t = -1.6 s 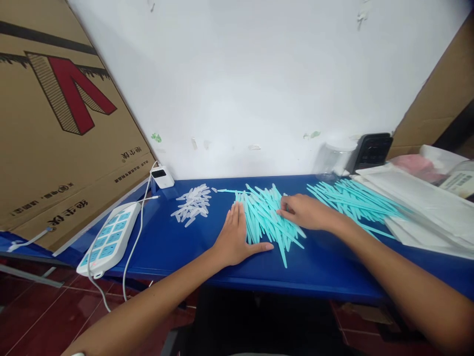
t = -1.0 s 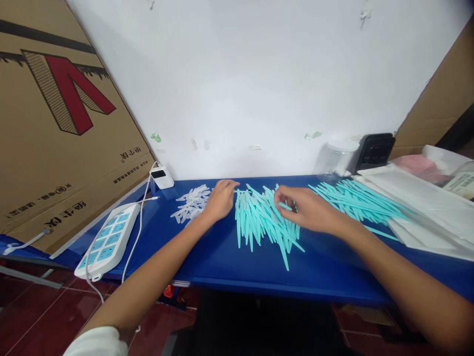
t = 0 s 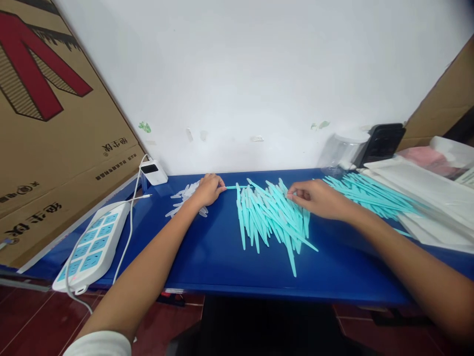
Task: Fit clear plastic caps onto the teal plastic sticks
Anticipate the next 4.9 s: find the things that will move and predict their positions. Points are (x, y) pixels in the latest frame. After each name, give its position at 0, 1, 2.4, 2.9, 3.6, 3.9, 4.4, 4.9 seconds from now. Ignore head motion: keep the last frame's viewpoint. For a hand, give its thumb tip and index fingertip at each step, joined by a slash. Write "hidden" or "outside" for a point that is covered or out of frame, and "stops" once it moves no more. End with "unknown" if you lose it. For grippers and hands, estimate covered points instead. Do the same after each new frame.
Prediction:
bunch of teal plastic sticks: (350, 188) (350, 188) (346, 196) (348, 194) (348, 192) (333, 189) (318, 188) (303, 163)
capped teal plastic stick: (232, 188) (231, 202) (238, 234) (238, 233) (238, 233) (238, 233) (246, 236) (257, 240)
left hand: (226, 188)/(224, 189) (238, 186)/(233, 186) (251, 228)/(239, 225) (229, 200)/(225, 204) (242, 207)/(222, 216) (246, 205)/(228, 216) (250, 206)/(236, 215) (256, 208)/(245, 212)
right hand: (290, 199)/(290, 202) (323, 176)/(327, 177) (355, 195)/(365, 196) (359, 201)/(372, 203) (352, 184)/(360, 195) (314, 197)/(341, 209) (315, 200)/(326, 203) (303, 169)/(306, 176)

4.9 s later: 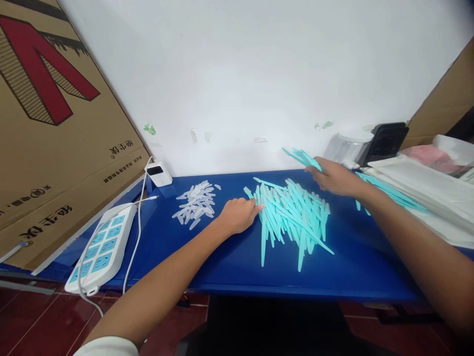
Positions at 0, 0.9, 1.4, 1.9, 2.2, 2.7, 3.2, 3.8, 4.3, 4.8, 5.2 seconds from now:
bunch of teal plastic sticks: (310, 161) (340, 162) (361, 183) (354, 170) (338, 157) (321, 166) (324, 162) (321, 166) (317, 172) (317, 177) (316, 178)
clear plastic cap: (218, 187) (218, 187) (218, 187) (218, 187) (218, 187) (218, 187) (218, 187) (224, 185) (228, 184) (260, 192) (260, 193)
teal plastic stick: hidden hidden hidden hidden hidden hidden hidden (300, 173) (288, 177) (283, 190) (283, 191)
left hand: (262, 206)/(251, 211) (263, 210)/(244, 218) (273, 233)/(248, 225) (275, 230)/(253, 224) (275, 230)/(253, 224) (275, 230)/(253, 224) (269, 219)/(250, 218) (216, 186)/(221, 183) (231, 184)/(230, 185) (263, 195)/(261, 194) (262, 196)/(262, 197)
right hand: (308, 168)/(311, 174) (322, 160)/(329, 173) (359, 192)/(376, 189) (337, 166)/(347, 176) (320, 157)/(318, 163) (310, 166)/(313, 178) (307, 169)/(316, 183) (306, 174)/(314, 185) (298, 181)/(308, 191) (297, 192)/(300, 191) (299, 193)/(300, 191)

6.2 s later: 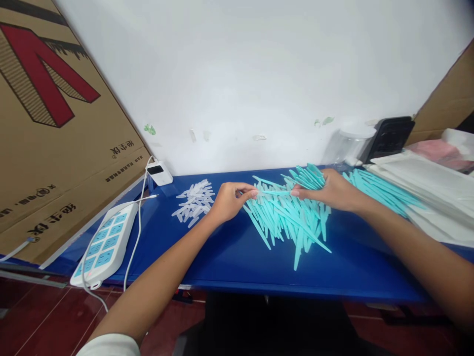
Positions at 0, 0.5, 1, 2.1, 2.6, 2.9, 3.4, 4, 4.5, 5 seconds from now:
bunch of teal plastic sticks: (310, 178) (303, 183) (309, 174) (306, 175) (306, 184) (301, 185) (312, 166) (300, 177) (297, 181) (296, 182)
clear plastic cap: (257, 191) (264, 199) hidden hidden hidden hidden hidden hidden hidden hidden
teal plastic stick: (278, 192) (277, 199) (294, 211) (294, 211) hidden hidden hidden hidden hidden hidden
clear plastic cap: hidden hidden (209, 189) (248, 186) (257, 193) (262, 199) hidden hidden hidden hidden
teal plastic stick: hidden hidden hidden (282, 184) (276, 197) (275, 200) (270, 202) (270, 202) hidden hidden
clear plastic cap: hidden hidden hidden hidden hidden hidden hidden (216, 199) (253, 189) (262, 187)
left hand: (258, 192)/(259, 194) (266, 196)/(265, 200) (213, 191)/(213, 189) (248, 182)/(249, 187) (257, 189)/(256, 188) (265, 194)/(260, 192) (237, 180)/(234, 179) (219, 201)/(215, 200) (256, 189)/(255, 188) (262, 192)/(262, 185)
right hand: (295, 196)/(295, 193) (285, 199)/(290, 200) (298, 183)/(303, 176) (294, 188)/(296, 191) (291, 199)/(286, 195) (286, 203)/(283, 200) (301, 173)/(308, 174) (293, 185)/(305, 193) (292, 190)/(294, 195) (290, 192)/(295, 202)

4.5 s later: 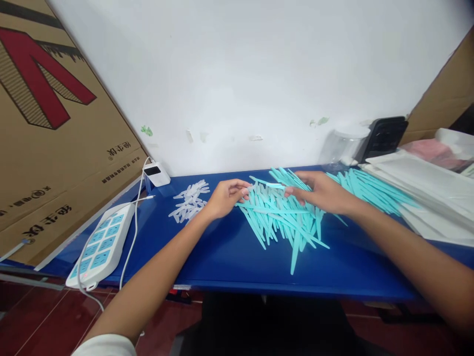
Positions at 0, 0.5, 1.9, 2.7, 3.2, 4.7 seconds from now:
bunch of teal plastic sticks: (291, 181) (290, 182) (281, 192) (298, 175) (296, 179) (302, 175)
clear plastic cap: (249, 189) (257, 187) (271, 209) (251, 190) hidden hidden
teal plastic stick: (275, 185) (276, 191) (284, 210) (272, 191) hidden hidden
left hand: (251, 190)/(251, 188) (257, 192)/(257, 185) (272, 209)/(274, 210) (254, 192)/(247, 191) (249, 197)/(251, 196) (252, 191)/(247, 190)
right hand: (286, 190)/(289, 195) (284, 192)/(290, 202) (286, 210)/(289, 214) (290, 183)/(297, 189) (289, 187)/(304, 192) (289, 187)/(296, 194)

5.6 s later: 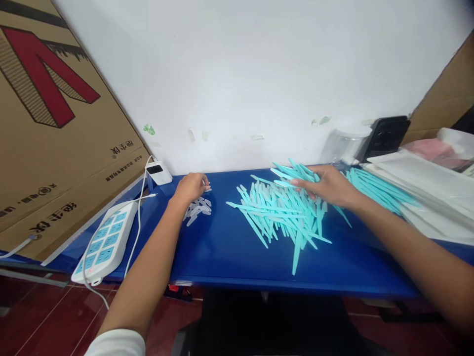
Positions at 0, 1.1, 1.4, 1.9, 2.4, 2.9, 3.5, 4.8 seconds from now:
bunch of teal plastic sticks: (299, 174) (292, 181) (293, 182) (290, 186) (295, 173) (302, 170) (295, 181) (305, 169)
clear plastic cap: (207, 186) (253, 190) (256, 190) (260, 196) (254, 190) hidden hidden hidden
teal plastic stick: (285, 184) (277, 186) (276, 189) (274, 197) (276, 190) hidden hidden hidden
clear plastic cap: hidden hidden hidden hidden hidden (206, 197) (248, 187) hidden
left hand: (208, 189)/(207, 187) (255, 192)/(254, 189) (256, 193)/(256, 191) (263, 197)/(259, 189) (258, 191)/(254, 180) (210, 204)/(208, 199) (247, 189)/(244, 189) (219, 181)/(221, 180)
right hand: (291, 183)/(300, 190) (288, 190)/(298, 196) (287, 192)/(298, 198) (284, 198)/(291, 202) (291, 180)/(294, 185) (299, 176)/(300, 181) (287, 192)/(290, 194) (299, 175)/(305, 181)

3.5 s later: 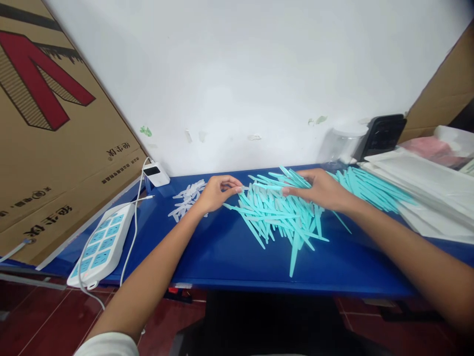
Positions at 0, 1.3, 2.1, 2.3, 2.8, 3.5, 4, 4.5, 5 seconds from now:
bunch of teal plastic sticks: (291, 180) (302, 168) (294, 173) (294, 173) (295, 180) (293, 184) (289, 186) (300, 173) (299, 176)
clear plastic cap: hidden hidden (207, 190) (213, 176) (248, 184) (250, 188) (254, 189) hidden hidden
teal plastic stick: hidden hidden hidden hidden (271, 186) (268, 192) (267, 193) (267, 202) hidden
left hand: (243, 189)/(241, 188) (216, 181)/(218, 180) (206, 190)/(207, 185) (217, 181)/(217, 178) (247, 183)/(248, 181) (250, 183)/(251, 183) (256, 187)/(257, 187) (250, 195)/(249, 194) (213, 196)/(207, 194)
right hand: (283, 191)/(287, 193) (295, 174)/(302, 180) (292, 179)/(293, 182) (289, 181)/(294, 185) (283, 192)/(290, 192) (279, 195)/(286, 196) (275, 197)/(283, 199) (289, 176)/(297, 181) (289, 180)/(294, 188)

